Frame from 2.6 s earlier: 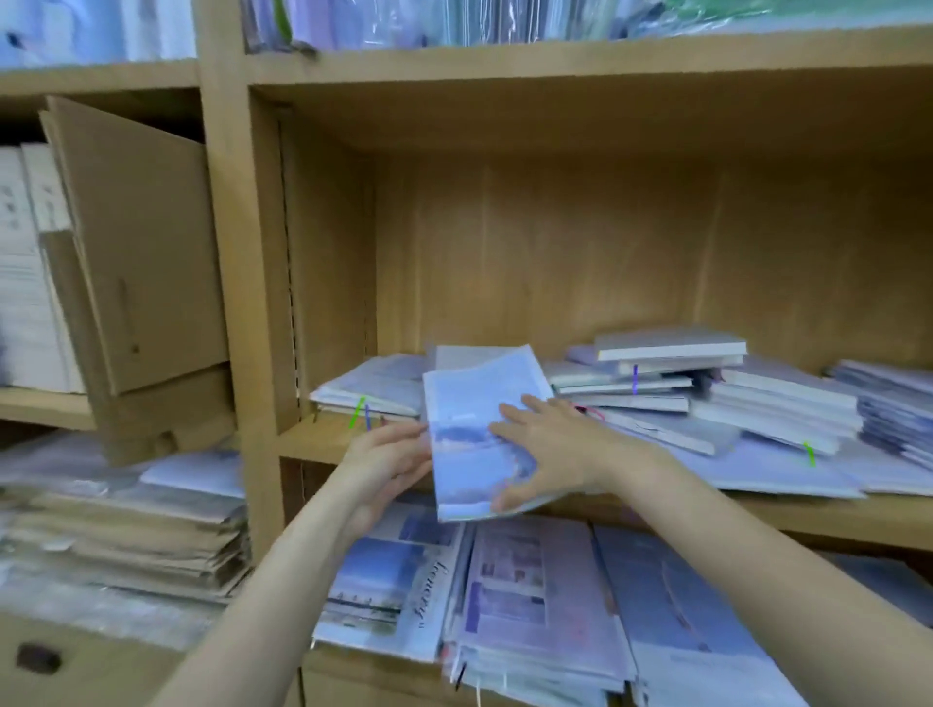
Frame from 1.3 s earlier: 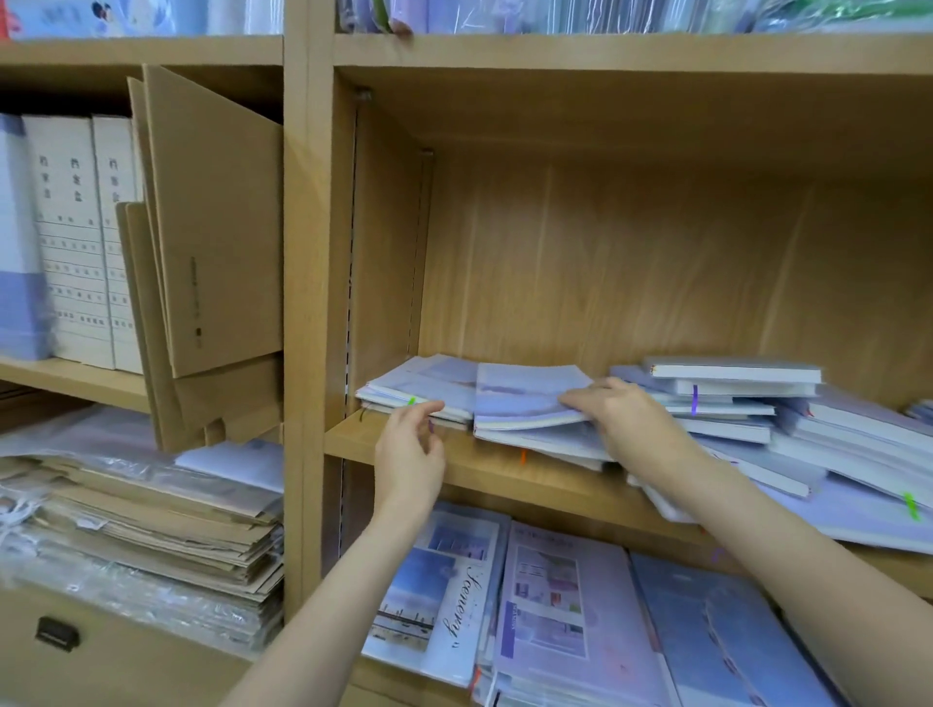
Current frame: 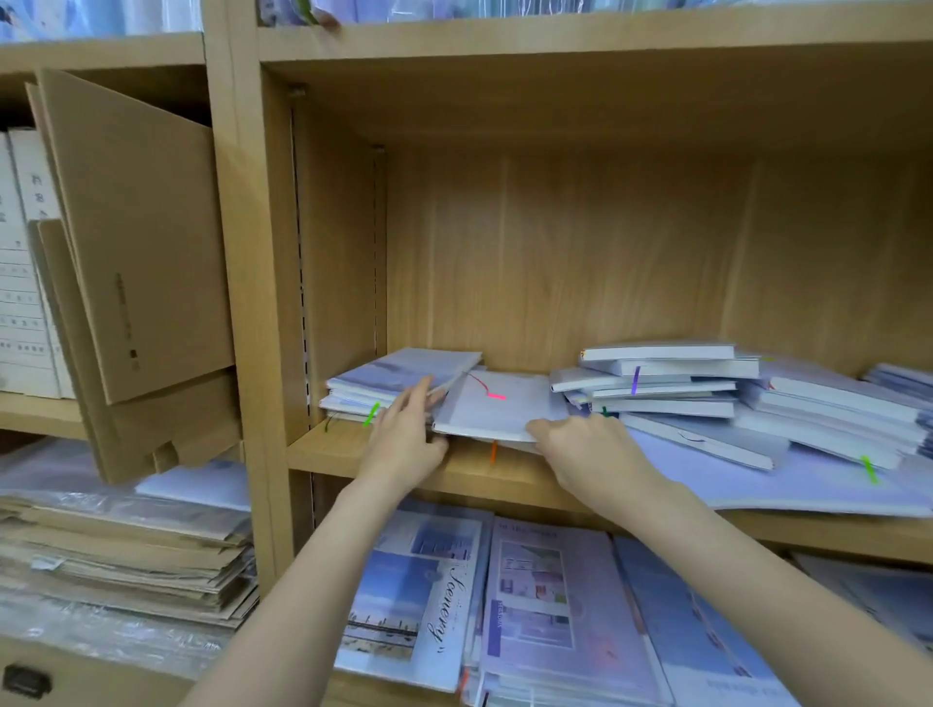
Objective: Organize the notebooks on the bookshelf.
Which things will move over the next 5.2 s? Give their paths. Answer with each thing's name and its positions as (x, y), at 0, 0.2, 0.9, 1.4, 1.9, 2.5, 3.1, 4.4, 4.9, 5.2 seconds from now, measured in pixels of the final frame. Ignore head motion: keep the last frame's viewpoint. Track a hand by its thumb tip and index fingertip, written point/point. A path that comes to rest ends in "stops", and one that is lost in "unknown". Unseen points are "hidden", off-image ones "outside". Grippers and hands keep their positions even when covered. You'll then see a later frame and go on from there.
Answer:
pale notebook with pink sticker and red ribbon: (499, 405) (498, 410) (513, 411) (541, 425) stops
grey notebook with pink sticker: (656, 350) (656, 350) (647, 353) (498, 388) (500, 385) (485, 383) (483, 407) (441, 401) stops
thick lavender notebook with purple ribbon: (671, 367) (671, 367) (671, 367) (671, 367) (629, 364) (643, 367) (483, 370) (472, 368) stops
pale green notebook with green sticker: hidden hidden hidden hidden hidden hidden hidden (662, 343) (736, 380) (722, 378)
thin pale lilac notebook: hidden hidden hidden hidden hidden hidden hidden (675, 306) (748, 358) (736, 358)
left hand: (442, 434)/(433, 370) (451, 436)/(457, 386) (459, 444)/(434, 383) (446, 434)/(448, 379) (516, 419)/(510, 386) (470, 408)/(438, 364) (473, 410)/(468, 371) (577, 411)/(575, 376) (562, 335)/(568, 341) (579, 407)/(600, 382)
right hand: (585, 500)/(568, 467) (537, 427)/(546, 419) (691, 356)/(663, 336) (543, 394)/(548, 390) (649, 404)/(647, 349) (681, 378)/(667, 359) (561, 389)/(571, 365) (724, 316)/(725, 309) (799, 378)/(774, 359) (813, 367)/(780, 364)

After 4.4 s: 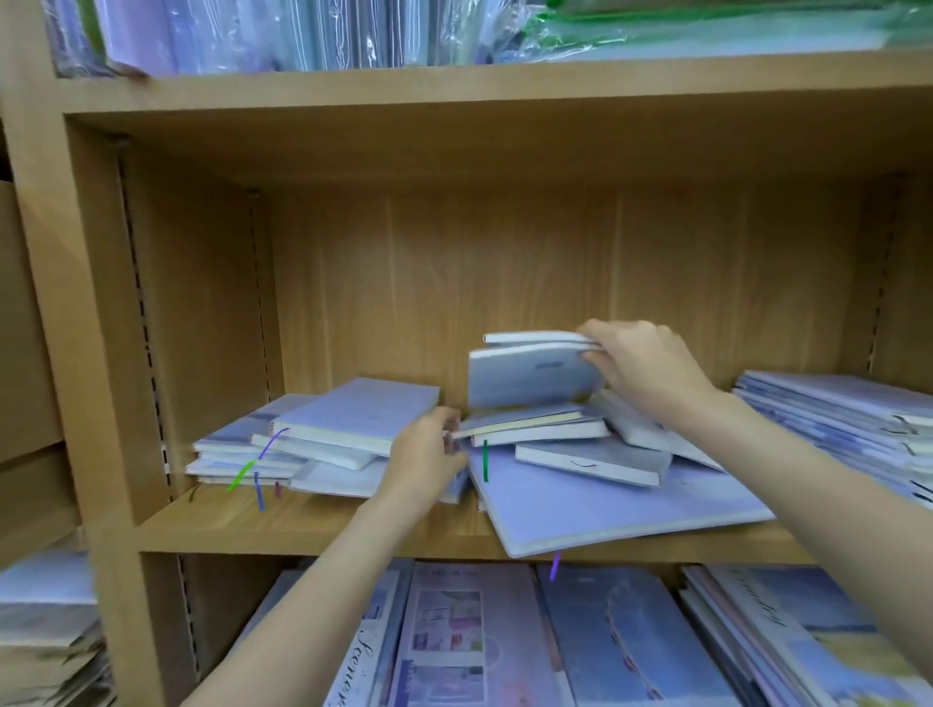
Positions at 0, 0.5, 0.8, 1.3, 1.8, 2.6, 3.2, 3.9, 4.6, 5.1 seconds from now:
small thin pale notebook: (518, 418) (524, 417) (524, 419) (462, 275) (800, 352) outside outside stops
pale green notebook with green sticker: (532, 373) (610, 401) (597, 401) (599, 414) hidden hidden (627, 376) (628, 414) (647, 402) (639, 414)
thin pale lilac notebook: (536, 337) (623, 378) (614, 376) (625, 378) (656, 386) (711, 400) (673, 370) (616, 412) stops
lilac notebook with red ribbon: (692, 396) (692, 396) (692, 396) (692, 396) (692, 396) (692, 396) (694, 404) (708, 407) (739, 384) (691, 395)
left hand: (460, 449)/(460, 412) (433, 374)/(442, 379) (464, 444)/(486, 415) (370, 257)/(394, 238) (695, 358)/(726, 339) (645, 430)/(642, 385) (577, 375)/(558, 386) (580, 431)/(604, 402) (637, 439)/(647, 420) (643, 545)/(614, 453)
right hand: (582, 344)/(585, 336) (659, 395)/(640, 378) (669, 384)/(644, 383) (661, 416)/(637, 393) (826, 350)/(816, 347) (823, 405)/(822, 371) (743, 454)/(744, 402) (751, 449)/(745, 404) (819, 398)/(736, 338) (687, 456)/(671, 401)

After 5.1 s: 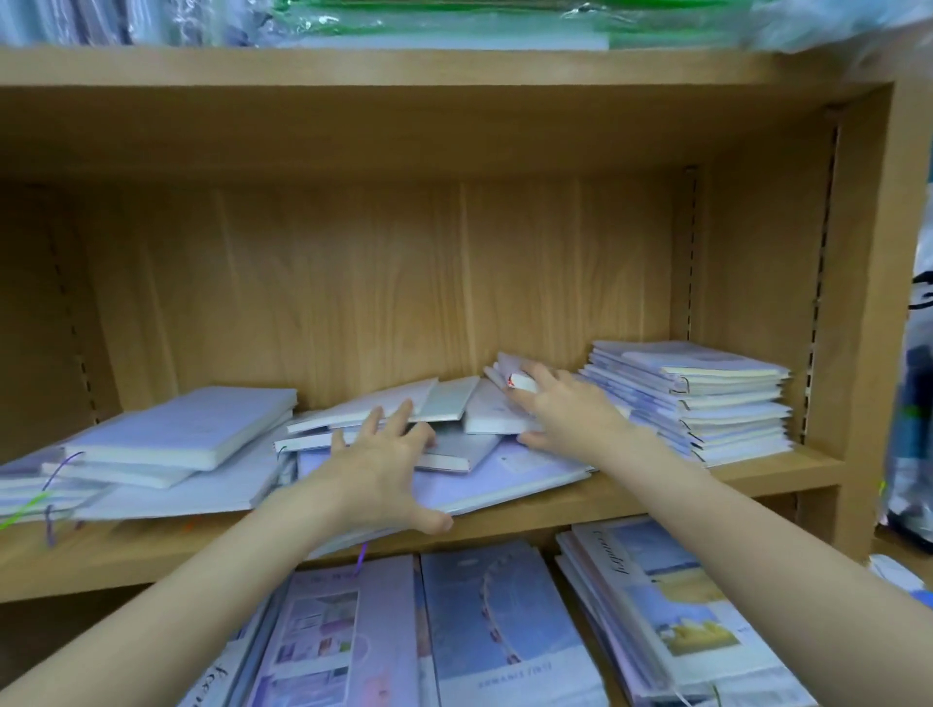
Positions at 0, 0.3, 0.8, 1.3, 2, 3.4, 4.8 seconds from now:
thick lavender notebook with purple ribbon: (187, 424) (187, 424) (187, 424) (187, 424) (187, 424) (187, 424) (162, 429)
pale green notebook with green sticker: (449, 399) (449, 399) (400, 363) (459, 346) (437, 293) (441, 405) hidden
thick white notebook with green tab: (499, 411) (508, 398) (486, 338) (633, 272) (566, 368) (557, 376) (228, 331)
lilac notebook with red ribbon: (518, 375) (574, 403) (574, 403) (574, 403) (574, 403) (547, 392) (216, 353)
large lavender Prose Poet notebook: (445, 485) (431, 459) (453, 460) (413, 472) stops
left hand: (452, 524)/(439, 438) (389, 513)/(393, 442) (413, 500)/(395, 448) (438, 413)/(440, 355) (378, 266)/(405, 223) (448, 448)/(458, 432) (102, 479)/(78, 441)
right hand: (513, 432)/(502, 382) (568, 446)/(557, 405) (484, 291)/(498, 287) (717, 189)/(711, 220) (599, 380)/(622, 362) (566, 402)/(574, 367) (237, 354)/(249, 325)

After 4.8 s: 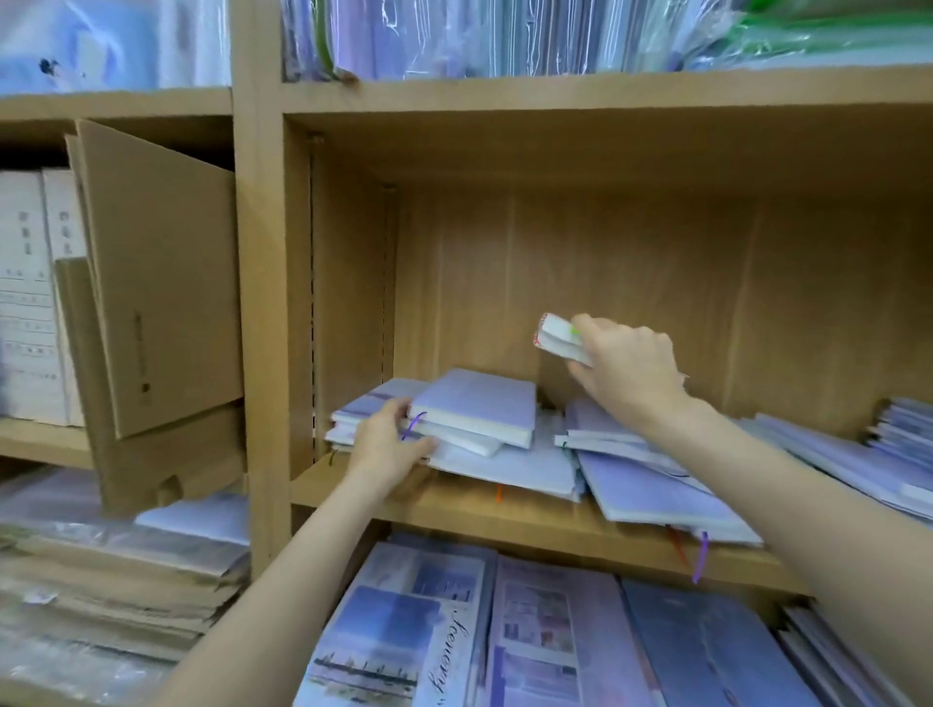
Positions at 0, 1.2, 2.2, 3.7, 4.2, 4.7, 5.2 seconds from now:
pale notebook with pink sticker and red ribbon: (518, 464) (518, 464) (499, 437) (767, 440) (813, 364) (899, 446) outside
grey notebook with pink sticker: (459, 439) (479, 447) (497, 422) (450, 435) stops
thick lavender notebook with purple ribbon: (477, 404) (451, 426) (470, 411) (413, 394) stops
pale green notebook with green sticker: hidden (742, 445) (742, 445) (755, 466) (777, 382) (896, 472) hidden
thick white notebook with green tab: (569, 329) (459, 378) (492, 374) (510, 394) stops
lilac notebook with red ribbon: (561, 348) (457, 406) (485, 398) (491, 426) stops
large lavender Prose Poet notebook: (663, 493) (663, 493) (663, 493) (673, 509) (682, 509) (645, 492) (677, 457)
white notebook with pink sticker underneath: (916, 537) (916, 537) (916, 537) (916, 537) (916, 537) (916, 537) (894, 531)
left hand: (433, 436)/(411, 399) (405, 442)/(397, 391) (465, 418)/(467, 357) (690, 495)/(652, 435) (682, 483)/(657, 417) (818, 541)/(796, 475) (838, 483)/(789, 459)
right hand: (571, 351)/(579, 326) (517, 420)/(481, 385) (572, 437)/(575, 445) (807, 499)/(805, 460) (874, 403)/(863, 381) outside (914, 574)/(907, 510)

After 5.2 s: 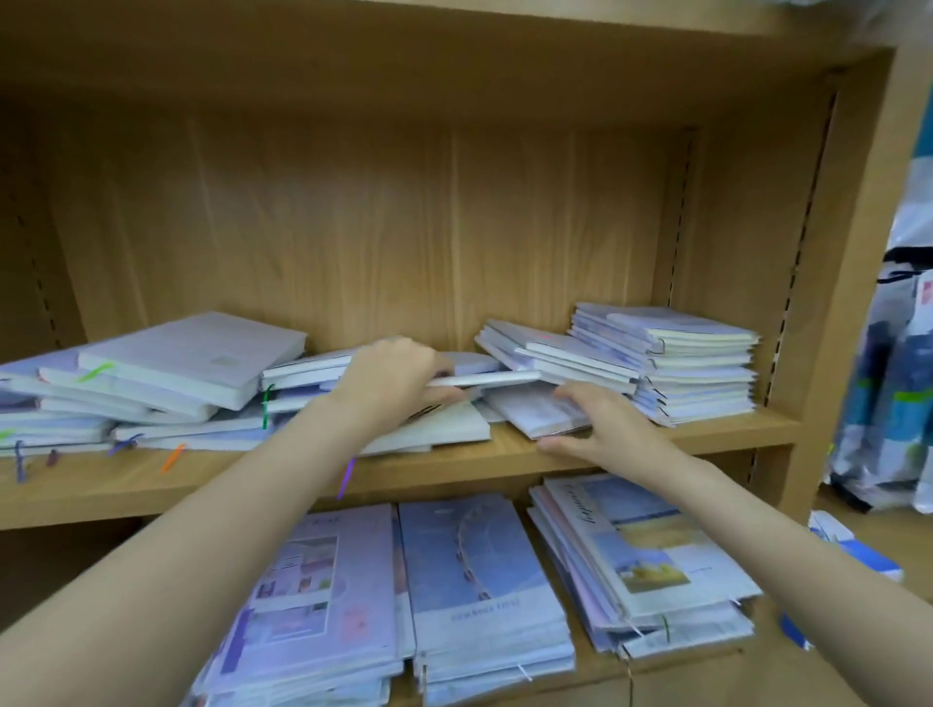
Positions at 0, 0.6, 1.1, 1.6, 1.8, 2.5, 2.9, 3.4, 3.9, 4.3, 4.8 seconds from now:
large lavender Prose Poet notebook: (415, 385) (416, 356) (381, 399) (363, 420) (345, 418) (375, 280) (314, 393) outside (311, 589) stops
white notebook with pink sticker underneath: (539, 411) (529, 369) (567, 228) (520, 360) stops
left hand: (471, 382)/(450, 368) (416, 342)/(379, 358) (417, 407)/(415, 398) (311, 476)/(295, 411) (250, 446)/(256, 413) (287, 417)/(251, 355) (235, 503)/(248, 446) (176, 674)/(177, 689) (233, 668)/(259, 637) (168, 485)/(198, 424) (217, 466)/(228, 408)
right hand: (534, 442)/(544, 392) (575, 361)/(584, 360) (627, 225)/(615, 207) (409, 448)/(415, 395) (401, 434)/(410, 401) (389, 215)/(395, 209) (349, 250)/(337, 219) (370, 631)/(366, 619) (364, 644)/(353, 585) (354, 423)/(344, 399) (317, 390)/(320, 359)

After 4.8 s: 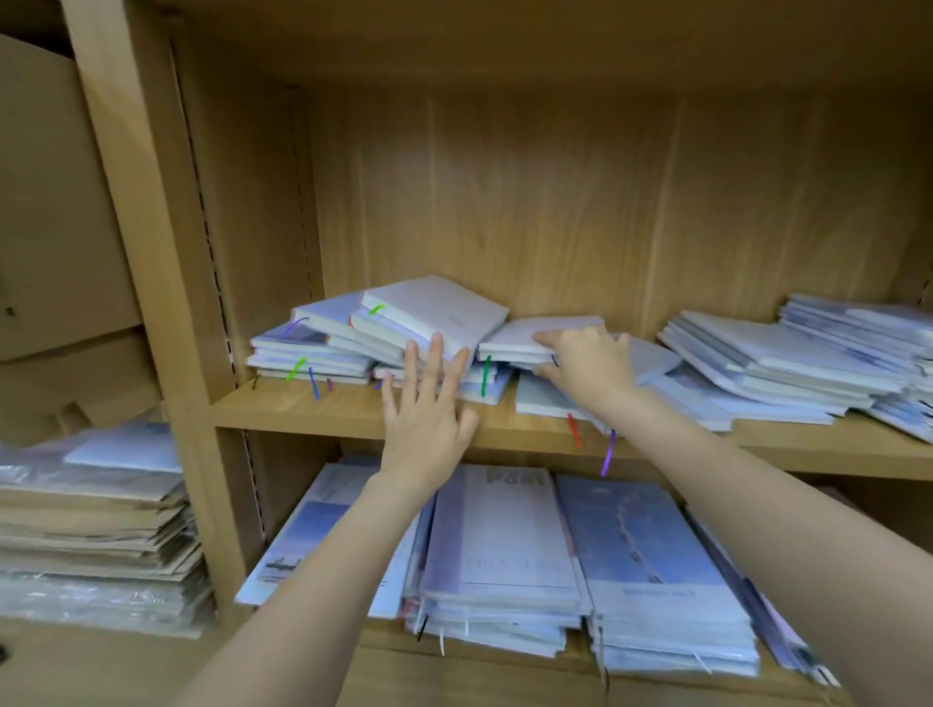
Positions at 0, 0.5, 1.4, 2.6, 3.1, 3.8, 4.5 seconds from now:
thin pale lilac notebook: (539, 335) (667, 267) (762, 338) stops
blue notebook with green ribbon: (518, 356) (518, 356) (549, 307) (601, 382) (580, 402) (590, 405) (673, 409)
grey notebook with pink dot and dark ribbon: (641, 360) (641, 360) (585, 351) (674, 196) (633, 386) (593, 364) (654, 369)
grey-blue notebook with purple ribbon: (663, 404) (663, 404) (663, 404) (663, 404) (643, 411) (618, 421) (677, 428)
left hand: (464, 410)/(461, 362) (477, 410)/(484, 342) (508, 307)/(496, 304) (540, 415)/(535, 380) (538, 429)/(539, 385) (524, 426)/(528, 383) (611, 428)/(603, 389)
right hand: (537, 356)/(537, 328) (754, 279)/(734, 262) (642, 362)/(637, 361) (721, 207)/(722, 200) (685, 483)/(649, 376) (611, 396)/(610, 368) (698, 366)/(698, 369)

